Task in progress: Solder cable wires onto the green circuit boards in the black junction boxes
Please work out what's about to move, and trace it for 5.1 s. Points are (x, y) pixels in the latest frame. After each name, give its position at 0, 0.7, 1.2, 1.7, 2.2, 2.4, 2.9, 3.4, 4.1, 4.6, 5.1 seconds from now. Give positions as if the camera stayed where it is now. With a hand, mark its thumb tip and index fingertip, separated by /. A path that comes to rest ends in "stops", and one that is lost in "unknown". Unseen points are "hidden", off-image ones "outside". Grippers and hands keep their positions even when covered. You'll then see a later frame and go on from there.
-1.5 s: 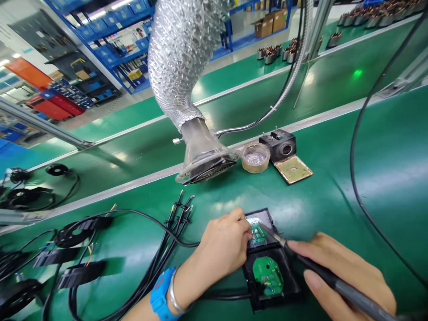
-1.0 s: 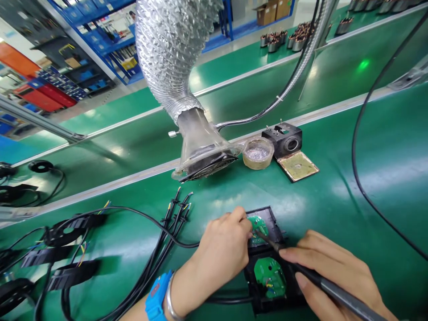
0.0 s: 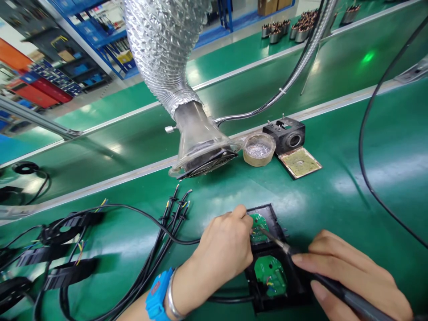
soldering iron: (334, 287) (334, 288) (331, 287) (332, 287) (337, 290) (336, 283) (304, 264) (348, 258) (336, 247) (334, 247) (338, 272)
left hand: (245, 230)/(245, 238) (242, 234)/(246, 235) (242, 238)/(245, 238) (242, 239)/(245, 238) (242, 238)/(245, 238) (242, 237)/(246, 239) (249, 238)/(252, 243) stops
right hand: (321, 277)/(302, 271) (315, 271)/(295, 267) (309, 274)/(292, 264) (312, 275)/(293, 265) (312, 275)/(295, 271) (313, 273)/(295, 257) (285, 248)/(276, 237) (319, 251)/(301, 226) (310, 248)/(296, 249) (310, 246)/(294, 246) (316, 260)/(295, 265)

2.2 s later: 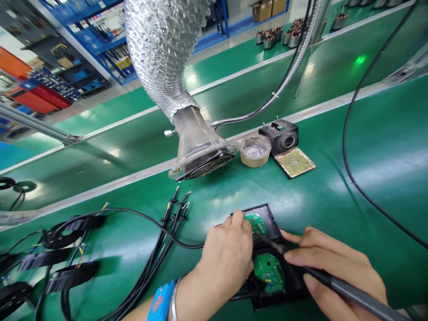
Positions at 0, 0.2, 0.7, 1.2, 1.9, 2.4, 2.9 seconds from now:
soldering iron: (329, 281) (328, 274) (300, 259) (339, 251) (329, 241) (327, 241) (330, 264)
left hand: (240, 236)/(244, 237) (241, 236)/(244, 238) (247, 236)/(250, 241) stops
right hand: (306, 268)/(290, 264) (307, 266)/(290, 252) (281, 244)/(273, 233) (312, 245)/(294, 222) (304, 243)/(291, 244) (304, 241)/(289, 241) (309, 254)/(290, 259)

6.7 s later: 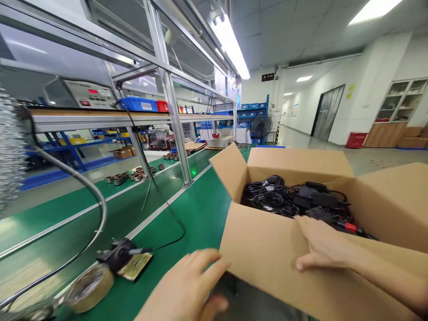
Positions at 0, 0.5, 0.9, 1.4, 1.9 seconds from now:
coiled black cable bundle: (271, 187) (271, 187) (271, 187) (262, 194) (273, 131)
left hand: (236, 272)/(242, 245) (264, 252)/(252, 208) (254, 227)/(253, 207) (258, 237)/(251, 211) (269, 232)/(255, 202)
right hand: (302, 258)/(297, 225) (261, 196)/(262, 190) (260, 182)/(261, 180) (264, 191)/(264, 188) (277, 149)/(280, 131)

